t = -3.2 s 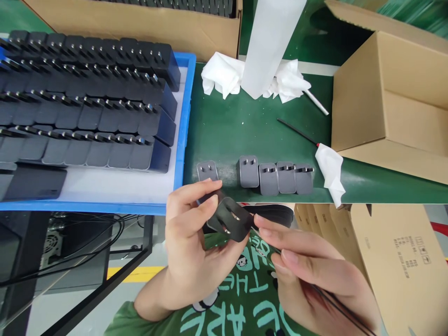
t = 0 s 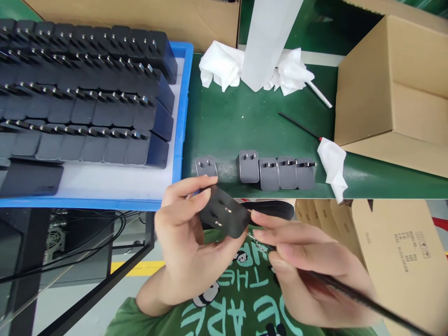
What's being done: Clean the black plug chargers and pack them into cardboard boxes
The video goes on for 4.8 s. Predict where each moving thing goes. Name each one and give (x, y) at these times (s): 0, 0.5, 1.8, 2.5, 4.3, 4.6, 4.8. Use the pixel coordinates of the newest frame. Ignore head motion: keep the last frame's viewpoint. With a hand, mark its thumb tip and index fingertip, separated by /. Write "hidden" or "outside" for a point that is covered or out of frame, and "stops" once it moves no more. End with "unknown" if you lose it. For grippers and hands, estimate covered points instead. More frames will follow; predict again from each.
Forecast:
black plug charger: (224, 212) (226, 213) (239, 218) (239, 221) hidden (230, 222) (234, 221)
black tweezers: (333, 283) (339, 277) (312, 237) (309, 219) (308, 252) (303, 262) (312, 269)
left hand: (237, 213)/(219, 197) (243, 215)/(218, 193) (241, 217)/(236, 206) (239, 214)/(236, 205) unknown
right hand: (260, 246)/(258, 244) (292, 227)/(271, 231) (262, 223)/(257, 222) (249, 242)/(267, 228) (252, 228)/(260, 230) (253, 232)/(265, 234) (257, 230)/(265, 235)

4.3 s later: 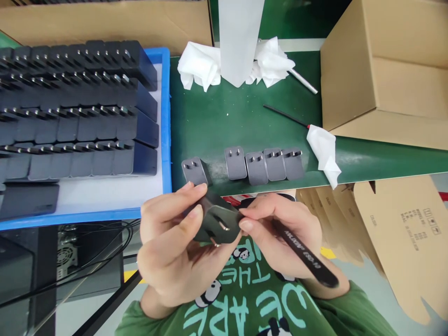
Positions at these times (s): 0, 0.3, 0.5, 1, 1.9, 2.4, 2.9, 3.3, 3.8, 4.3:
black plug charger: hidden (217, 220) (221, 219) (213, 216) (215, 173) stops
black tweezers: (293, 242) (287, 251) (296, 258) (317, 237) (273, 215) (254, 206) (252, 204) (250, 203) (247, 200) (250, 202)
right hand: (238, 224)/(245, 225) (239, 228)/(250, 228) (243, 225)/(250, 229) (273, 210)/(276, 206) unknown

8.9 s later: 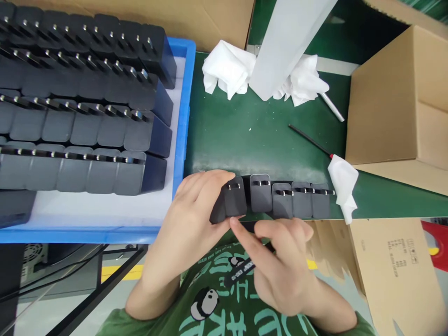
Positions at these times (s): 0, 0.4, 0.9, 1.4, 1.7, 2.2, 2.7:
black plug charger: (234, 197) (232, 196) (239, 197) (245, 196) stops
black tweezers: (252, 261) (255, 256) (257, 250) stops
right hand: (267, 241)/(237, 218) (274, 240)/(244, 219) (257, 226)/(244, 220) (255, 225)/(244, 220) stops

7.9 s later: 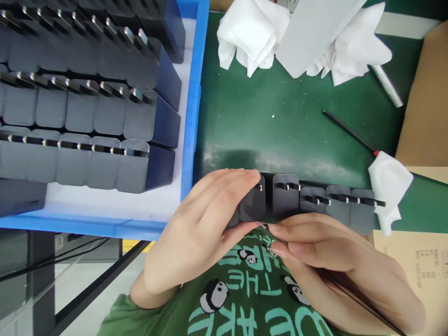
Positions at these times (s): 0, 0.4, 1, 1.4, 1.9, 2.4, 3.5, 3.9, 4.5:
black plug charger: (253, 200) (252, 198) (253, 198) (252, 198) (246, 194) (246, 194) (246, 194) (246, 194) (239, 193)
black tweezers: (333, 280) (334, 282) (336, 282) (338, 281) (424, 275) outside (307, 149) stops
white wiping cloth: (389, 187) (389, 187) (389, 187) (389, 187) (389, 187) (389, 187) (379, 194) (443, 260) (273, 217)
black plug charger: (312, 201) (312, 201) (312, 201) (312, 201) (312, 201) (312, 201) (312, 201) (312, 201) (292, 201)
left hand: (256, 220)/(266, 174) (255, 219)/(268, 175) (256, 218)/(271, 175) (256, 218)/(266, 177) (250, 234)/(262, 240) (260, 255)/(267, 215) (251, 227)/(252, 174) (246, 224)/(241, 174) (237, 207)/(240, 177)

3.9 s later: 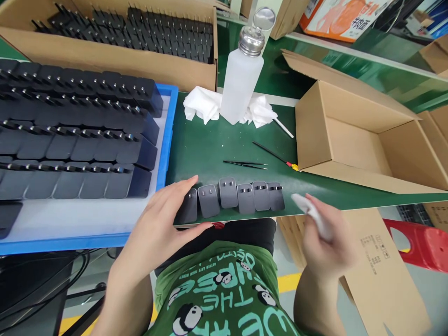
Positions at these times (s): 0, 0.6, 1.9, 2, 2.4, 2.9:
white wiping cloth: (313, 214) (227, 211) (244, 219) (254, 219) (312, 209) (302, 200)
black plug charger: (228, 193) (228, 193) (222, 167) (226, 184) (232, 205) (232, 205)
black plug charger: (246, 198) (230, 193) (240, 198) (247, 197) stops
left hand: (206, 218)/(198, 180) (199, 208)/(199, 184) (229, 176)/(230, 154) (234, 196)/(237, 175) (197, 234)/(203, 176) (212, 224)/(207, 181)
right hand: (304, 213)/(306, 202) (228, 241)/(212, 217) (239, 214)/(237, 206) (249, 213)/(242, 205) (291, 209)/(299, 185) (300, 212)/(306, 189)

